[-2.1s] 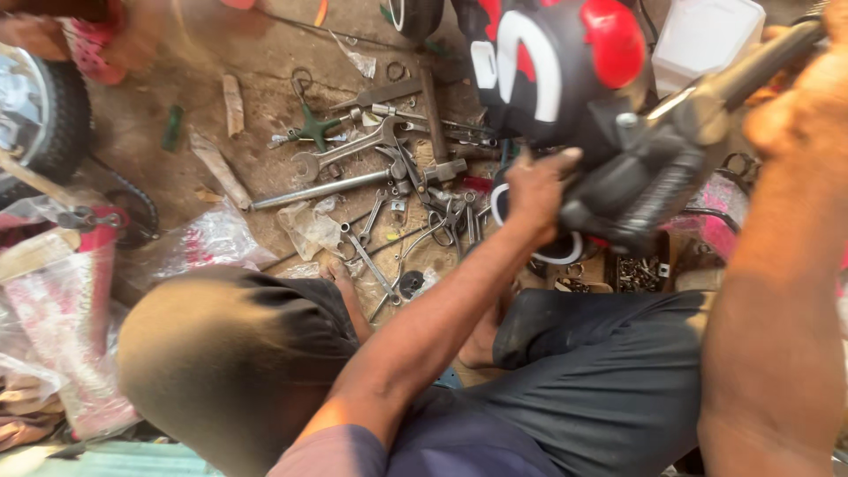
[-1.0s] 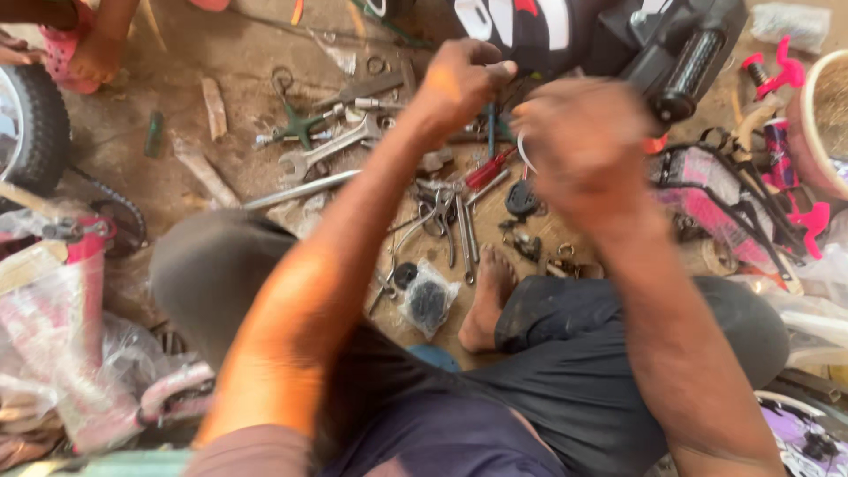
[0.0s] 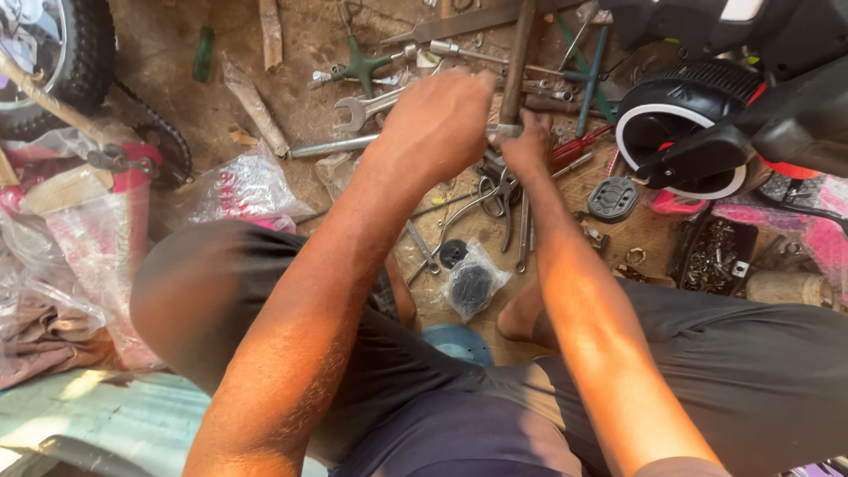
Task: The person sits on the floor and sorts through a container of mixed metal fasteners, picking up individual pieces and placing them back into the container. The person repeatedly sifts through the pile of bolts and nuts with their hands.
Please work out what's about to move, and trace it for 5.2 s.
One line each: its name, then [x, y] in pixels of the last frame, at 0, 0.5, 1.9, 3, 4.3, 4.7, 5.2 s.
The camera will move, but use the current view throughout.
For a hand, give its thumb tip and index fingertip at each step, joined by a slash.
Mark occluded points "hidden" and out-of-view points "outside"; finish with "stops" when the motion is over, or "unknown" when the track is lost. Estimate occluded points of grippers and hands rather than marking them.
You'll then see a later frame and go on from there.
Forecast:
hammer with wooden handle: [514, 80] [401, 212] stops
large open-ended steel wrench: [382, 103] [382, 103] [382, 103] [382, 103] [433, 62] [372, 69] [372, 69]
metal pliers: [493, 199] [493, 199] [493, 199] [493, 199] [493, 199] [457, 208] [476, 221]
left hand: [472, 121]/[477, 101] [444, 103]/[462, 84] [443, 100]/[461, 72] [476, 122]/[489, 113] [431, 55]/[444, 22] [433, 48]/[447, 20] [527, 31]/[543, 2]
right hand: [493, 138]/[522, 110] [372, 187]/[395, 149] [433, 136]/[444, 116] [468, 186]/[495, 165] [385, 104]/[409, 63] [397, 176]/[399, 144] [537, 174]/[521, 144]

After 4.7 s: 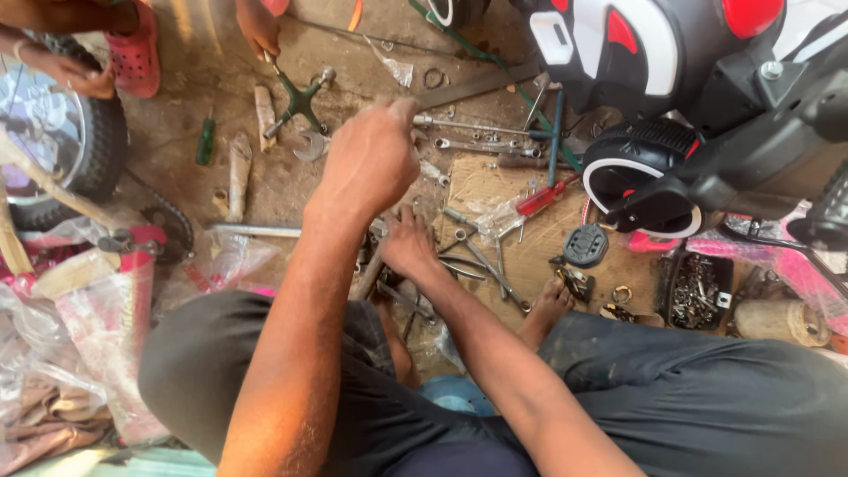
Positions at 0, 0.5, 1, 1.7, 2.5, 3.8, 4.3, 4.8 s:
black container of nuts and bolts: [694, 291] [694, 291] [694, 291] [738, 280] outside [544, 271] [558, 285] [563, 288]
left hand: [401, 135]/[411, 112] [473, 122]/[484, 98] outside outside outside/[845, 329] [473, 253]/[565, 240] [478, 256]/[586, 250] [484, 255]/[585, 258]
right hand: [387, 236]/[387, 206] [513, 228]/[496, 201] outside [727, 294]/[821, 286] outside [768, 344]/[787, 333] [663, 361]/[679, 348] [634, 421]/[598, 389]

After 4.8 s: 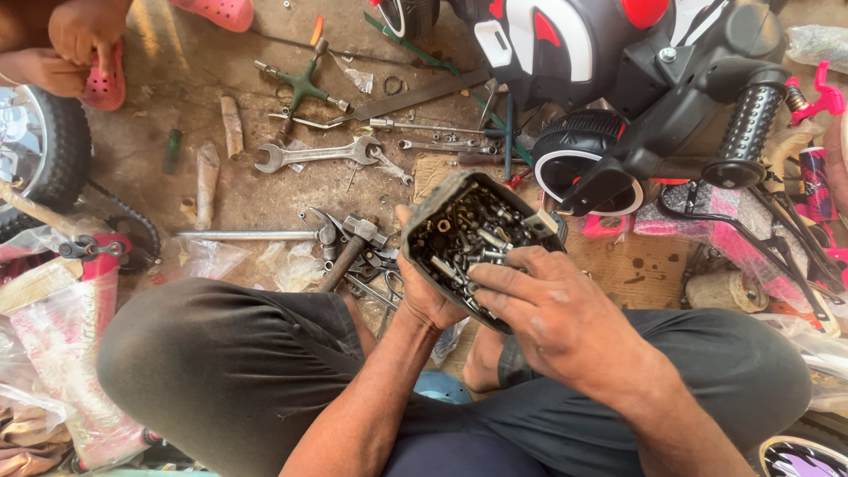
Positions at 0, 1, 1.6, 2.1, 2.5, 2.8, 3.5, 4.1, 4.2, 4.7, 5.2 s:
left hand: [397, 208]/[479, 202] [400, 212]/[482, 203] [403, 212]/[486, 204] [405, 212]/[489, 204] [412, 214]/[496, 209] [415, 215]/[496, 214] [416, 218]/[495, 216] [413, 218]/[493, 209] [413, 218]/[492, 209] [414, 218]/[493, 214] [404, 216]/[482, 209]
right hand: [514, 322]/[481, 296] [492, 278]/[472, 253] [507, 330]/[479, 306] [525, 282]/[513, 259] [525, 265]/[520, 247] [499, 272]/[477, 251] [501, 277]/[488, 253] [504, 268]/[498, 242] [506, 268]/[501, 241] [507, 261]/[504, 235] [512, 315]/[473, 291]

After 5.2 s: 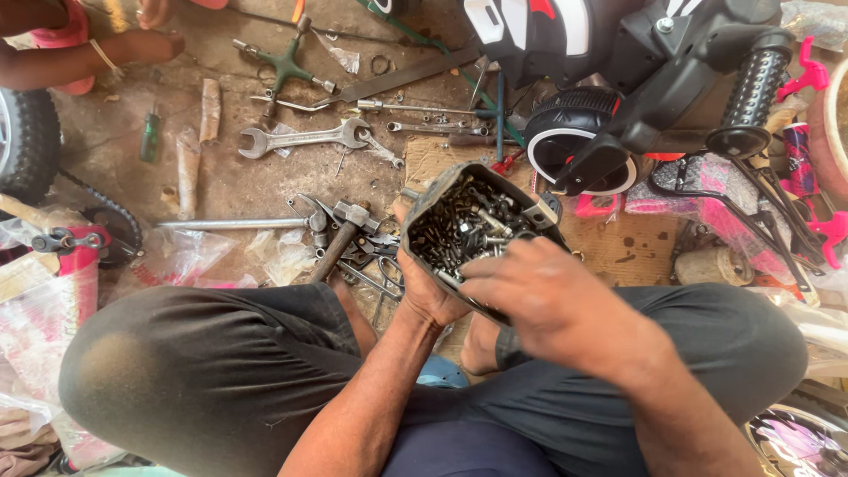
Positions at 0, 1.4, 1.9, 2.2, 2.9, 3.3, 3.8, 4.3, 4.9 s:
black container of nuts and bolts: [482, 241] [504, 221] [503, 212] [507, 211] [510, 215] [511, 217] [510, 214] [502, 206] [505, 213]
long silver bolt: hidden hidden hidden hidden hidden hidden [523, 247] [577, 222] hidden
left hand: [392, 204]/[473, 194] [428, 213]/[473, 191] [427, 207]/[470, 186] [449, 217]/[486, 195] [452, 216]/[487, 199] [458, 220]/[490, 201] [455, 216]/[490, 204] [442, 213]/[478, 193] [453, 218]/[488, 195]
right hand: [510, 302]/[470, 280] [618, 166]/[567, 162] [592, 177]/[566, 168] [585, 179]/[571, 165] [542, 241]/[543, 228] [506, 260]/[495, 235] [518, 257]/[520, 245] [595, 226]/[595, 217] [544, 216]/[534, 194]

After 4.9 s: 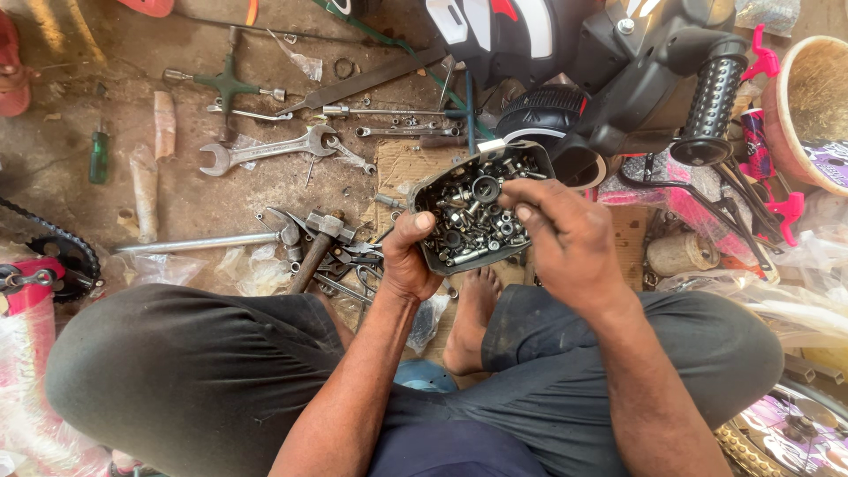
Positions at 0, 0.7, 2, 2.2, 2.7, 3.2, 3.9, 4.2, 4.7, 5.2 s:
black container of nuts and bolts: [482, 208] [489, 212] [483, 210] [483, 208] [483, 206] [488, 211] [479, 202] [478, 200] [470, 201] [464, 218]
left hand: [431, 216]/[465, 191] [429, 221]/[467, 191] [422, 222]/[458, 193] [418, 217]/[452, 199] [420, 219]/[457, 185] [430, 223]/[466, 187] [417, 218]/[452, 187] [412, 215]/[448, 189] [404, 208]/[442, 176] [408, 186]/[398, 156]
right hand: [521, 210]/[510, 188] [520, 253]/[495, 234] [475, 281]/[455, 218] [461, 288]/[438, 223] [554, 239]/[534, 201] [530, 248]/[515, 205] [465, 292]/[447, 242] [514, 255]/[496, 220] [549, 174]/[509, 174] [529, 226]/[525, 208]

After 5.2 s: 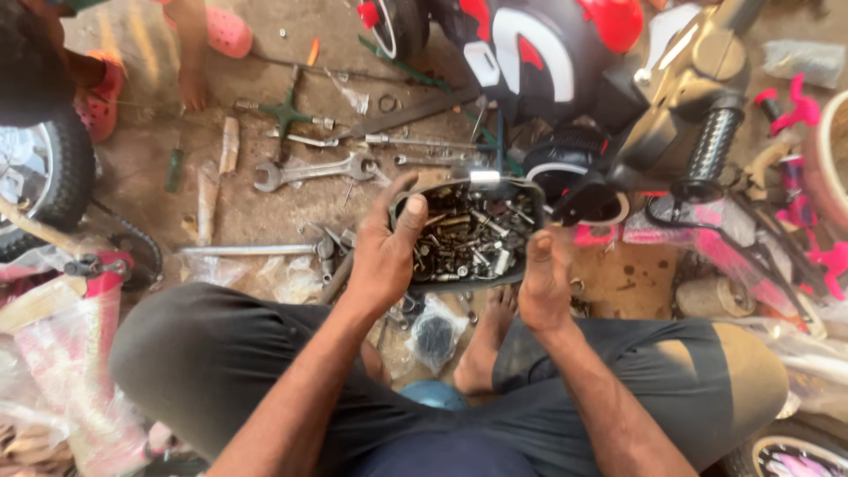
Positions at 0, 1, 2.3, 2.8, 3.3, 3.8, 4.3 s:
black container of nuts and bolts: [469, 233] [459, 213] [464, 211] [463, 213] [458, 214] stops
left hand: [415, 201]/[409, 175] [407, 181]/[403, 164] [411, 193]/[409, 165] [399, 190]/[407, 167] [390, 187]/[403, 171] [397, 193]/[405, 173] [412, 199]/[411, 185]
right hand: [532, 244]/[532, 228] [522, 208]/[499, 226] [529, 220]/[516, 193] [525, 218]/[519, 205] [520, 214]/[505, 195] [522, 221]/[498, 221] [526, 214]/[516, 188]

